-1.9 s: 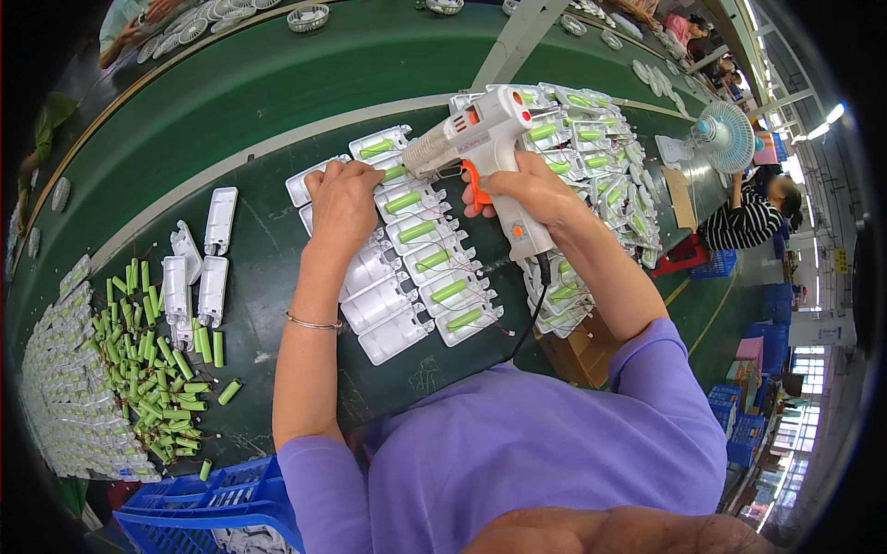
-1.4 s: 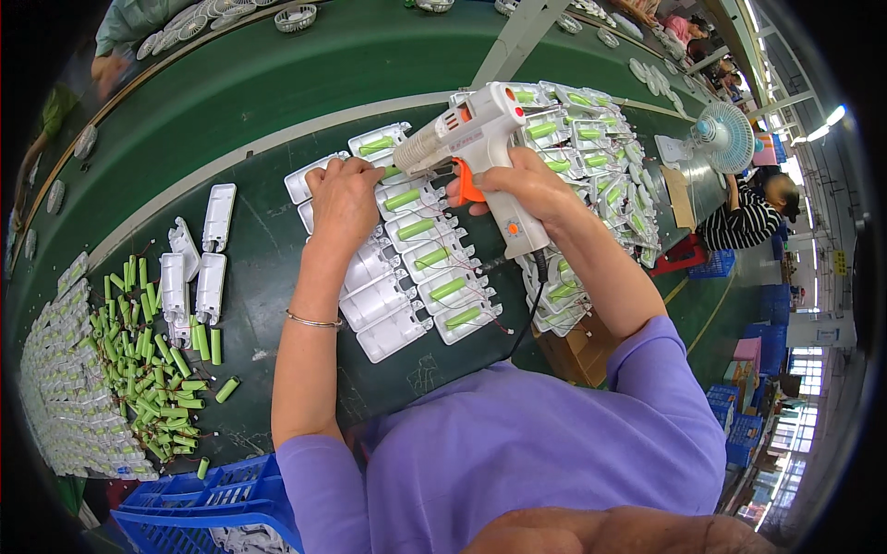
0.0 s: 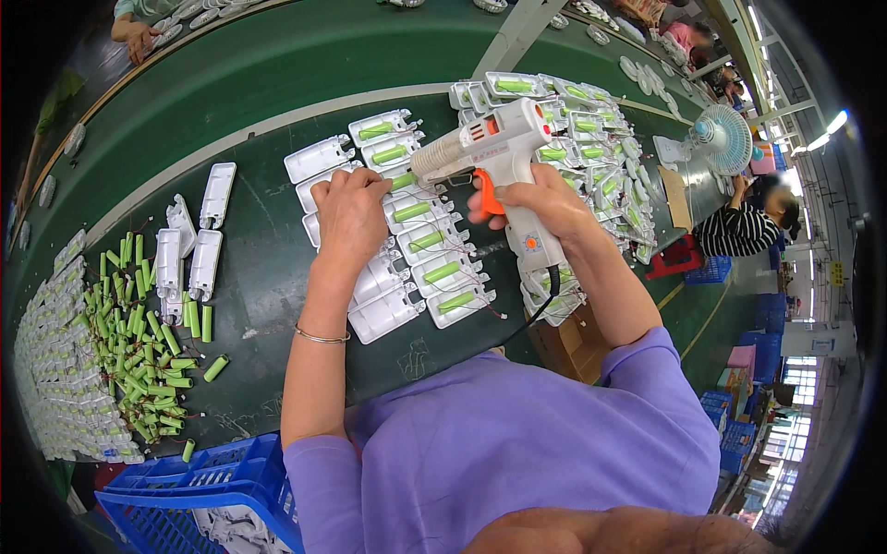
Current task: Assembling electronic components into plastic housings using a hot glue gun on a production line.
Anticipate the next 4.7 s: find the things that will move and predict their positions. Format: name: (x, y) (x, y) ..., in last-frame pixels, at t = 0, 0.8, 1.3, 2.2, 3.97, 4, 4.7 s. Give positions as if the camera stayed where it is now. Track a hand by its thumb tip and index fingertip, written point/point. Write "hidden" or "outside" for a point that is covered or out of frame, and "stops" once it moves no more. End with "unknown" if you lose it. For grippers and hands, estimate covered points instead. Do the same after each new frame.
white hot glue gun with orange trigger: (496, 150) (524, 192) (519, 192) (529, 193) (534, 235) (534, 235) (526, 230)
left hand: (372, 201)/(388, 185) (382, 229)/(398, 211) (385, 233)/(401, 215) (387, 231)/(401, 214) (400, 258)/(415, 243) stops
right hand: (497, 197)/(479, 189) (529, 247)/(502, 229) (522, 244)/(501, 237) (536, 249)/(507, 228) (540, 289)/(518, 271) (541, 289)/(518, 271) (534, 289)/(506, 260)

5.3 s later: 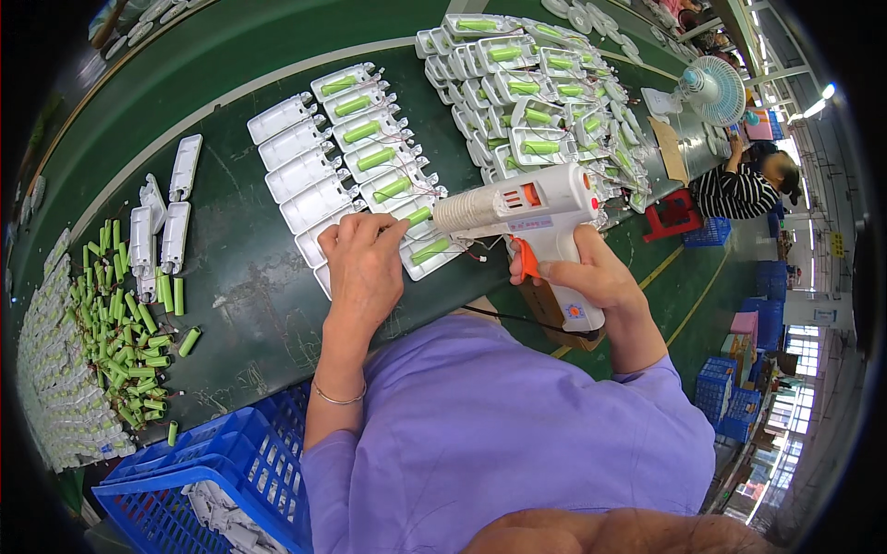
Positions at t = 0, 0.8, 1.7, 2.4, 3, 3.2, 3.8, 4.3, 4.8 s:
white hot glue gun with orange trigger: (531, 212) (527, 200) (555, 253) (554, 252) (543, 249) (558, 248) (653, 228) (663, 226) (677, 227)
pair of white housings with green batteries: (346, 94) (346, 94) (346, 94) (346, 94) (346, 94) (346, 94) (346, 96) (334, 98) (473, 10)
left hand: (390, 247)/(404, 226) (391, 246)/(406, 226) (419, 291)/(427, 266) (429, 292)/(428, 261) (430, 292)/(428, 261) (430, 293)/(424, 261) (326, 104)/(324, 98) (319, 102)/(313, 100) (456, 8)/(447, 4)
right hand: (545, 270)/(519, 239) (537, 256)/(508, 230) (569, 313)/(541, 273) (566, 308)/(540, 267) (560, 305)/(527, 267) (579, 306)/(545, 251) (661, 282)/(627, 229) (665, 275)/(636, 224) (675, 271)/(656, 220)

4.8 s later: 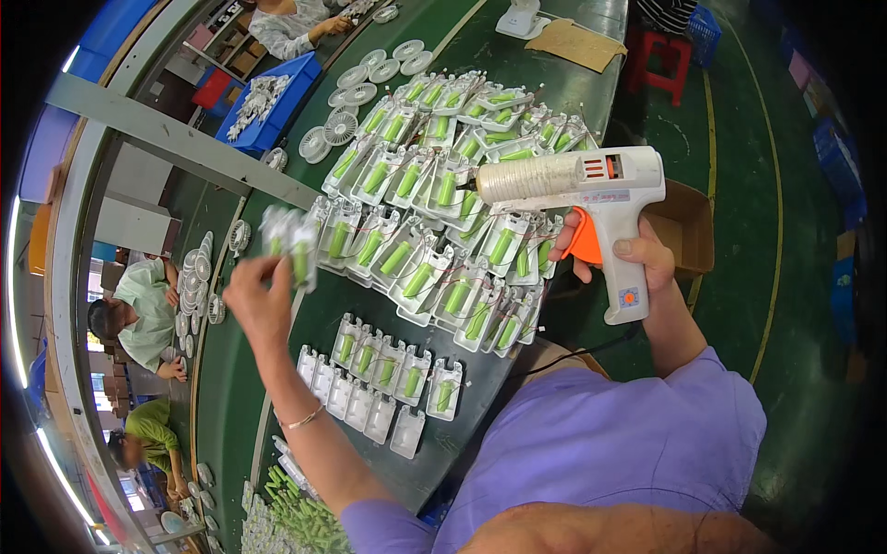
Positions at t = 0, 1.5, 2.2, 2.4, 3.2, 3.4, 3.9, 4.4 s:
white hot glue gun with orange trigger: (593, 188) (600, 194) (659, 181) (641, 173) (608, 188) (616, 183) (652, 172) (662, 171)
pair of white housings with green batteries: (356, 350) (347, 350) (438, 124) hidden hidden hidden hidden hidden
pair of white housings with green batteries: (401, 374) (401, 374) (401, 374) (401, 374) (401, 374) (395, 375) (392, 78) (400, 106)
left hand: (283, 260)/(278, 263) (339, 362)/(335, 362) (434, 127)/(425, 129) (379, 129)/(364, 122) (400, 386)/(394, 389) (385, 387)/(382, 389) (377, 86)/(371, 86) (391, 94)/(383, 94)
right hand: (627, 248)/(571, 204) (631, 251)/(579, 209) (676, 229)/(635, 193) (666, 219)/(619, 187) (642, 242)/(590, 198) (643, 239)/(593, 198) (669, 218)/(630, 185) (678, 214)/(643, 185)

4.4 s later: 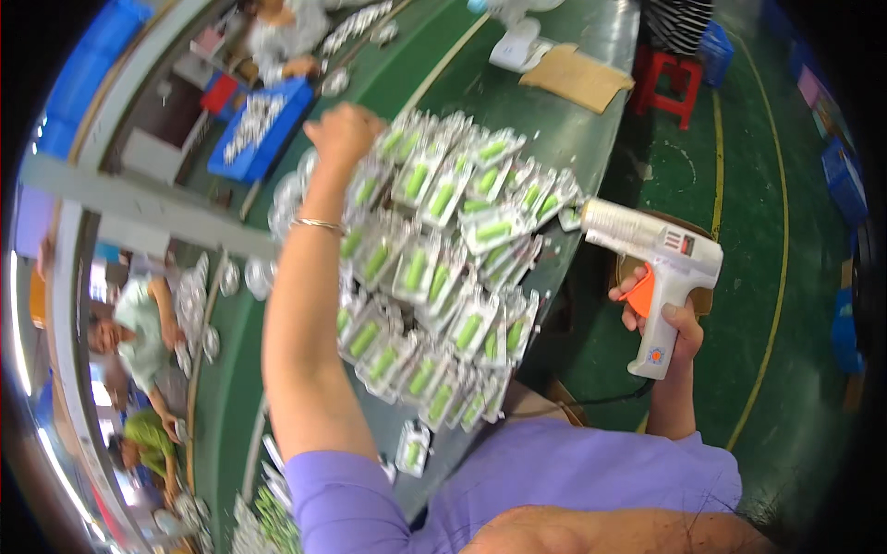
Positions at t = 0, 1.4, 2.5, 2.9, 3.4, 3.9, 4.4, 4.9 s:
white hot glue gun with orange trigger: (665, 251) (595, 292) (376, 451) (367, 449) (378, 449) (387, 459) (392, 451) (376, 446)
single white housing with green battery: (413, 452) (330, 317) hidden hidden hidden hidden hidden hidden
green battery with wire lead: hidden hidden (324, 530) (338, 519) (339, 502) (321, 508) (325, 504) (355, 493)
left hand: (380, 127)/(372, 125) (336, 334)/(299, 307) (362, 473)/(336, 470) (342, 517)/(336, 513) (352, 497)/(341, 497) (337, 499)/(328, 495) (345, 494)/(336, 491) (381, 477)/(371, 474)
right hand: (672, 308)/(642, 261) (621, 364)/(570, 299) (404, 490)/(389, 454) (392, 482)/(381, 450) (403, 483)/(391, 449) (417, 491)/(401, 471) (422, 486)/(408, 459) (404, 482)/(392, 452)

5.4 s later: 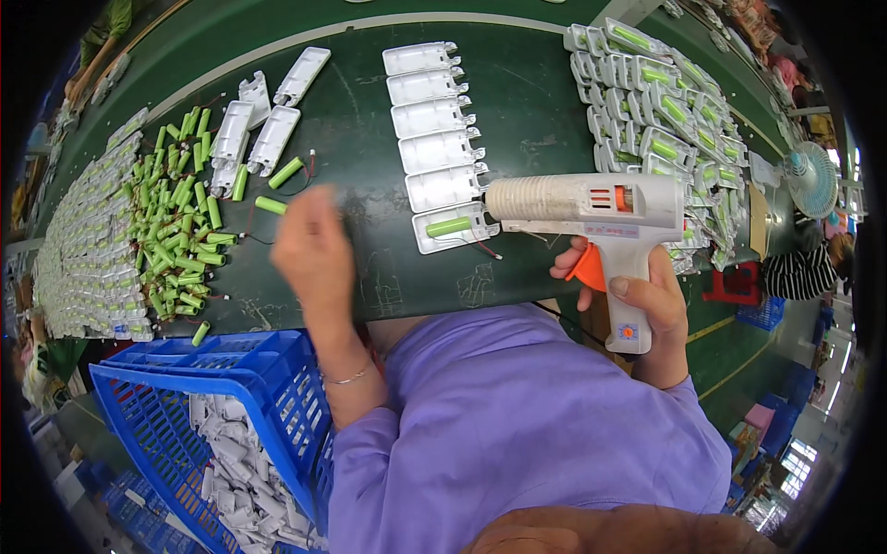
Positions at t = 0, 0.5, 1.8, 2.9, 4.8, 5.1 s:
white hot glue gun with orange trigger: (603, 215) (552, 194) (588, 180) (567, 154) (660, 164) (652, 160)
green battery with wire lead: (272, 205) (275, 221) (426, 196) (434, 191) stops
green battery with wire lead: (286, 173) (286, 173) (286, 173) (302, 171) (308, 196) (308, 196)
left hand: (335, 201)/(330, 192) (297, 206)/(279, 217) (427, 199)/(423, 185) (308, 179)/(296, 174) unknown
right hand: (621, 281)/(580, 231) (561, 259)/(535, 230) (597, 245)/(561, 214) (581, 221)/(542, 186) (650, 219)/(628, 176) (646, 217)/(623, 176)

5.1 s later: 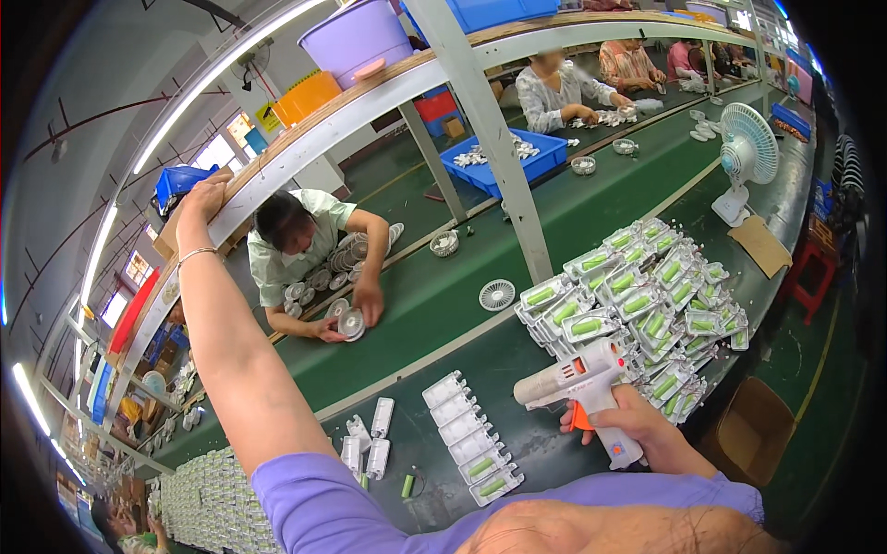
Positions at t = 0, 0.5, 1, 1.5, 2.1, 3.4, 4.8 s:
white hot glue gun with orange trigger: (582, 379) (579, 380) (579, 391) (560, 411) (522, 407) (438, 382) (516, 417)
long translucent glue stick: hidden hidden hidden (207, 272) (586, 438) (614, 413) (643, 358)
left hand: (220, 182)/(227, 177) (213, 183)/(207, 184) (198, 200)/(199, 198) (195, 369)/(196, 361) (469, 460)/(467, 458) (496, 467)/(493, 443) (444, 466)/(437, 462)
right hand: (591, 420)/(572, 402) (590, 419)/(571, 402) (590, 430)/(572, 413) (570, 451)/(551, 438) (530, 465)/(522, 435) (573, 370)/(545, 379) (533, 472)/(509, 436)

